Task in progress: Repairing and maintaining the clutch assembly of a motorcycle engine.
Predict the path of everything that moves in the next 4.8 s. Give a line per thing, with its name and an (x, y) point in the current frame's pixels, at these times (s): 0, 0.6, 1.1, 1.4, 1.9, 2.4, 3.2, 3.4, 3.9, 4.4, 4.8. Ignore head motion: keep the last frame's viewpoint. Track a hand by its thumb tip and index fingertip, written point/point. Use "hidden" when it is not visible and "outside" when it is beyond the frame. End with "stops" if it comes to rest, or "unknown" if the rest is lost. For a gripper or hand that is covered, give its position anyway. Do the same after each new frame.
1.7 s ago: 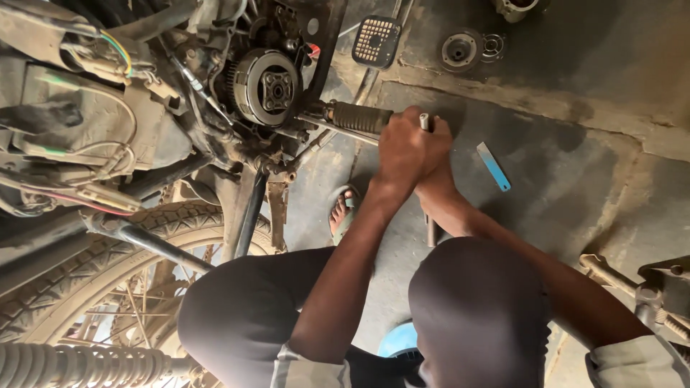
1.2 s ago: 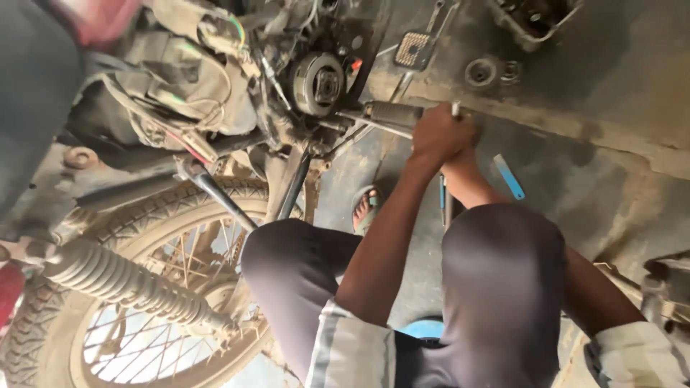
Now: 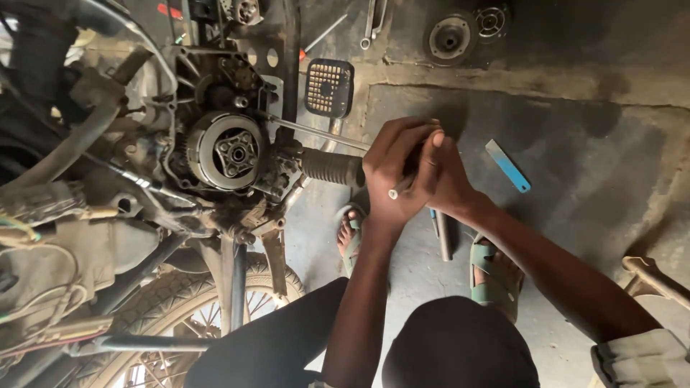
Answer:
long steel T-handle socket wrench: (347, 141) (338, 135) (338, 136) (336, 129) (338, 137) (350, 127) (339, 132) (331, 143) (380, 149) (363, 195) (342, 187)
left hand: (436, 135)/(431, 124) (414, 164)/(409, 126) (418, 159)/(408, 135) (412, 165)/(387, 135) (408, 184)/(377, 139) (400, 130)/(412, 128) (412, 122)/(408, 134) (430, 117)/(421, 128) (493, 220)/(484, 156) (263, 206)/(255, 190) (270, 181)/(258, 164)
right hand: (395, 166)/(404, 167) (395, 156)/(411, 160) (385, 170)/(399, 175) (383, 160)/(408, 163) (401, 172)/(408, 160) (383, 166)/(410, 170) (386, 154)/(406, 147) (391, 163)/(405, 134) (475, 197)/(461, 187) (418, 221)/(418, 214) (362, 208)/(365, 203)

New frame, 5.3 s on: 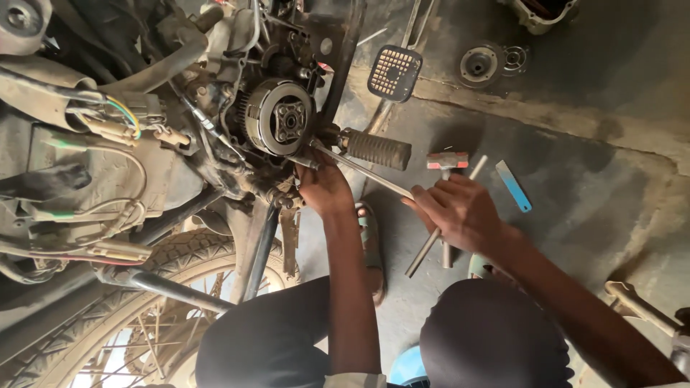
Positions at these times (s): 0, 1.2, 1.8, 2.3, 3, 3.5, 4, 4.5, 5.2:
long steel T-handle socket wrench: (379, 179) (374, 178) (378, 170) (367, 172) (365, 174) (395, 182) (408, 128) (414, 118) (405, 115)
left hand: (306, 162)/(298, 144) (309, 165)/(296, 147) (447, 274)/(404, 218) (436, 185)/(440, 187) (436, 174)/(434, 181) (520, 241)/(505, 207) (509, 163)/(495, 140) (506, 148)/(488, 126) (494, 113)/(490, 108)
right hand: (408, 206)/(417, 195) (411, 206)/(395, 185) (414, 195)/(417, 188) (419, 198)/(434, 198) (413, 191)/(432, 180) (449, 201)/(461, 192) (439, 179)/(453, 175) (440, 164)/(459, 165) (450, 142)/(462, 142)

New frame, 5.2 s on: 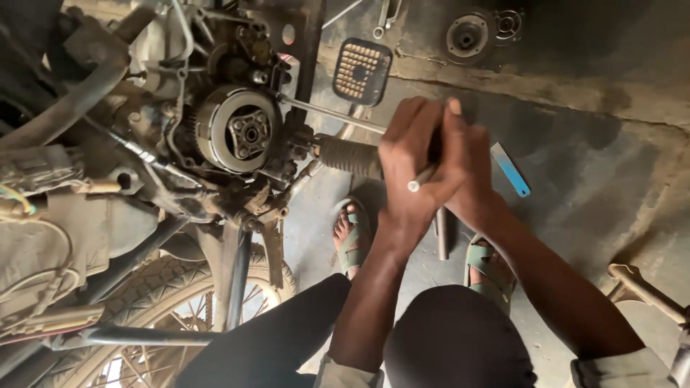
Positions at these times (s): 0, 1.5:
long steel T-handle socket wrench: (354, 121) (473, 162)
left hand: (447, 117)/(442, 111) (389, 134)/(383, 148)
right hand: (411, 143)/(425, 140) (486, 199)/(490, 193)

